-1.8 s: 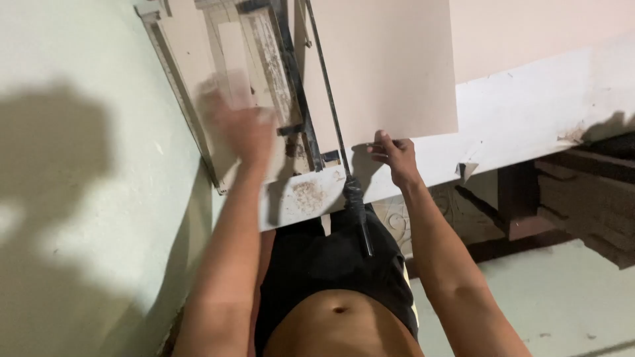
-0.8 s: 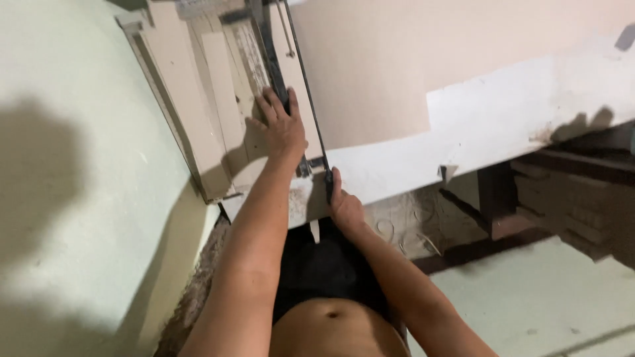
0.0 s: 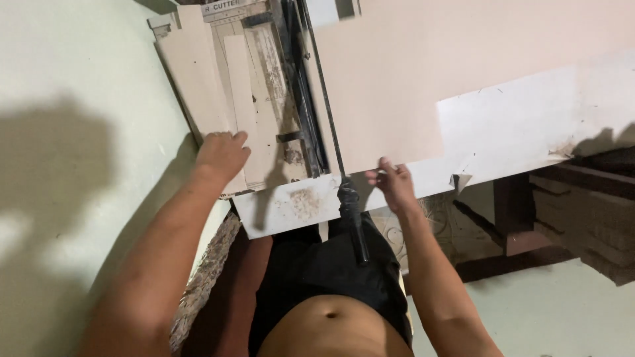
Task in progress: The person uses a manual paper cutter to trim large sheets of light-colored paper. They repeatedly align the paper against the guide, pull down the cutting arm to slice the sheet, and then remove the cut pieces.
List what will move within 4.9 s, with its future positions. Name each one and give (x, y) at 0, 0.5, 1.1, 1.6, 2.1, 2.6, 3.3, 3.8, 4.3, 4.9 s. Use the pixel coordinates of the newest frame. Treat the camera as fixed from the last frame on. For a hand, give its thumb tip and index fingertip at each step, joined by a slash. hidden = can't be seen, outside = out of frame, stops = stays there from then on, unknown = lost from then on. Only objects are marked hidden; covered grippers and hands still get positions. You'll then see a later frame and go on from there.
beige paper sheet: (375, 91) (358, 72) (367, 71) (367, 71) (352, 78) (350, 76) (359, 74) (359, 74) (352, 94) (347, 81)
beige paper strip: hidden hidden (311, 82) (258, 91) (206, 90) (208, 81) (208, 81) (208, 81) hidden hidden
beige paper strip: hidden hidden hidden hidden hidden hidden (311, 82) (300, 90) (213, 87) (214, 88)
left hand: (225, 159)/(234, 159) (320, 136)/(307, 82) (312, 136)/(302, 84) (293, 165)/(291, 172) (245, 119)/(191, 97) (250, 112)/(223, 84) (316, 144)/(305, 91) (307, 154)/(313, 156) (263, 149)/(269, 143) (316, 139)/(305, 90)
right hand: (381, 154)/(382, 162) (356, 142)/(353, 159) (336, 206)/(349, 171) (382, 146)/(393, 145) (369, 149)/(370, 152) (367, 145)/(365, 146) (337, 206)/(348, 173) (367, 173)/(376, 165) (377, 160)/(377, 164) (362, 164)/(365, 161)

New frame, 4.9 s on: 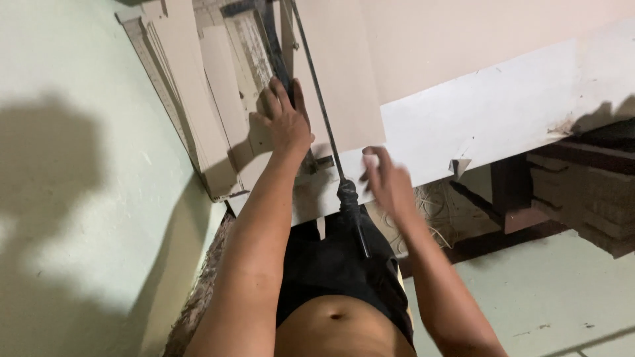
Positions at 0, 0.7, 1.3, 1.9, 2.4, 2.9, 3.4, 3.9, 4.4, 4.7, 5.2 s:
beige paper sheet: (335, 71) (335, 71) (331, 83) (326, 70) (331, 75) (333, 68) (333, 68) (343, 70) (313, 70) (317, 72) (325, 69)
beige paper strip: hidden (295, 71) (190, 86) (186, 71) (197, 91) (197, 91) (197, 91) hidden hidden hidden hidden
beige paper strip: hidden hidden hidden hidden hidden (304, 74) (295, 85) (188, 88) (193, 85) (199, 89) (199, 89)
left hand: (309, 133)/(293, 81) (310, 135)/(313, 128) (241, 156)/(230, 141) (233, 112)/(182, 81) (311, 134)/(294, 74) (309, 133)/(294, 79) (308, 153)/(305, 160) (246, 146)/(232, 125) (222, 104)/(175, 86) (316, 127)/(296, 70) (309, 129)/(295, 75)
right hand: (359, 159)/(362, 154) (361, 170)/(369, 154) (368, 139)/(370, 116) (365, 128)/(363, 109) (366, 128)/(361, 110) (335, 189)/(344, 164) (355, 138)/(368, 132) (361, 128)/(366, 116) (339, 127)/(341, 103) (339, 126)/(341, 101) (326, 222)/(348, 172)

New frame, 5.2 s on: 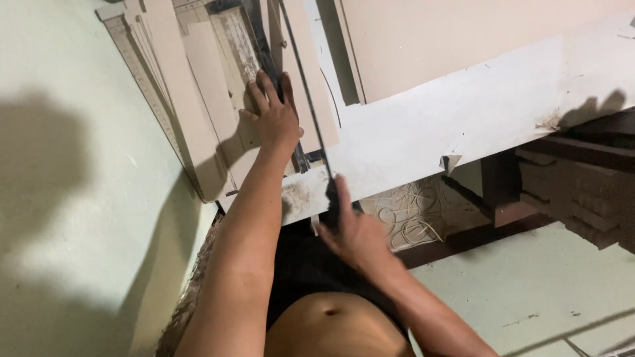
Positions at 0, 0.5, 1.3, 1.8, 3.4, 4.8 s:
beige paper sheet: (311, 74) (311, 74) (327, 63) (292, 68) (289, 78) (147, 93)
beige paper strip: hidden (294, 76) (179, 85) (173, 76) (181, 109) hidden
left hand: (298, 131)/(283, 76) (308, 123)/(311, 102) (216, 142)/(210, 125) (194, 84)/(146, 81) (284, 94)/(287, 81) (151, 108)/(159, 111)
right hand: (316, 224)/(338, 175) (336, 219)/(351, 177) (328, 135)/(337, 126) (306, 132)/(315, 130) (340, 236)/(349, 183) (405, 196)/(412, 165)

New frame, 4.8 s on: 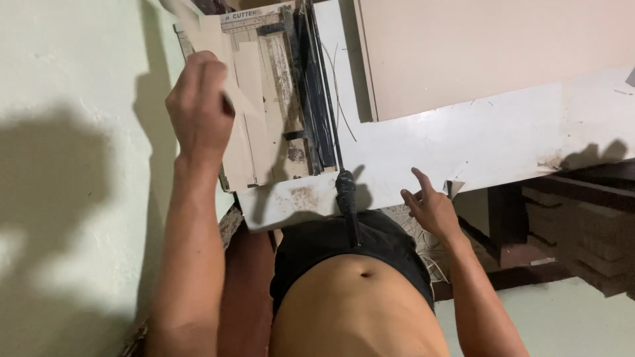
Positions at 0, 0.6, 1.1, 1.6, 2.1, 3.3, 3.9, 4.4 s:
beige paper sheet: (213, 64) (221, 94) stops
large beige paper sheet: (496, 45) (496, 45) (496, 45) (496, 45) (512, 42) (494, 58) (457, 60) (481, 66)
left hand: (214, 75)/(221, 76) (244, 149)/(245, 144) (243, 127)/(209, 108) (268, 113)/(230, 94) (401, 96)/(375, 76) (364, 102)/(370, 90) (273, 205)/(273, 200) (280, 180)/(282, 174)
right hand: (404, 195)/(412, 170) (407, 199)/(417, 185) (412, 203)/(421, 191) (420, 116)/(433, 119) (426, 93)/(428, 101) (460, 123)/(464, 132) (332, 173)/(336, 148) (425, 119)/(416, 135)

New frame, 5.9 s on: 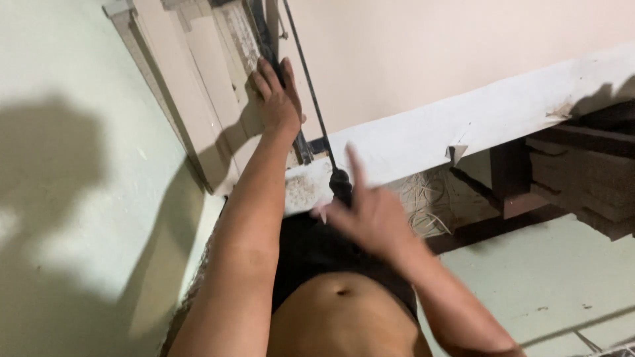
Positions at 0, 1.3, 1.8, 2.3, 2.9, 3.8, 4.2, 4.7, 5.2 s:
large beige paper sheet: (456, 45) (462, 47) (471, 58) (467, 68) (448, 39) (466, 24) (471, 38) (455, 39) (465, 24)
beige paper strip: hidden hidden hidden hidden hidden (286, 65) (183, 87) stops
left hand: (300, 117)/(283, 58) (235, 147)/(235, 147) (298, 108)/(280, 72) (290, 106)/(277, 73) (303, 121)/(283, 62) (317, 136)/(317, 146) (225, 146)/(229, 151) (310, 121)/(284, 60) (305, 120)/(286, 60)
right hand: (329, 190)/(350, 142) (407, 112)/(407, 119) (409, 146)/(410, 151) (407, 153)/(409, 156) (368, 120)/(365, 135) (369, 156)/(371, 147) (408, 121)/(410, 129) (377, 115)/(374, 123) (333, 187)/(340, 156)

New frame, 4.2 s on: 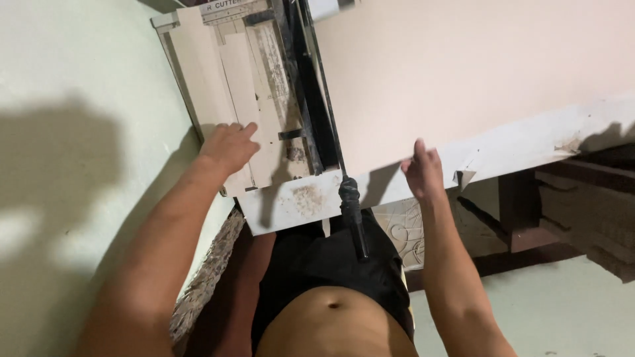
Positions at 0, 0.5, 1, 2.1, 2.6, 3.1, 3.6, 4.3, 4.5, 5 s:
large beige paper sheet: (476, 69) (462, 68) (468, 53) (468, 53) (468, 53) (475, 66) (466, 66) (473, 57) (473, 57) (483, 59)
beige paper strip: hidden hidden (312, 80) (203, 101) (202, 100) (212, 86) (212, 86) (212, 86) (212, 86) hidden
beige paper strip: hidden hidden hidden hidden hidden hidden hidden (310, 67) (312, 85) (213, 94)
left hand: (241, 151)/(244, 156) (323, 135)/(304, 78) (318, 134)/(306, 78) (237, 158)/(237, 155) (226, 117)/(182, 92) (257, 120)/(230, 82) (315, 132)/(304, 92) (312, 126)/(311, 77) (319, 122)/(320, 117) (222, 145)/(226, 150)
right hand: (415, 143)/(416, 150) (386, 134)/(382, 142) (339, 200)/(348, 171) (339, 211)/(348, 176) (398, 145)/(417, 144) (405, 144)/(409, 152) (393, 137)/(388, 151) (339, 206)/(354, 176) (350, 199)/(364, 171) (422, 137)/(445, 138)

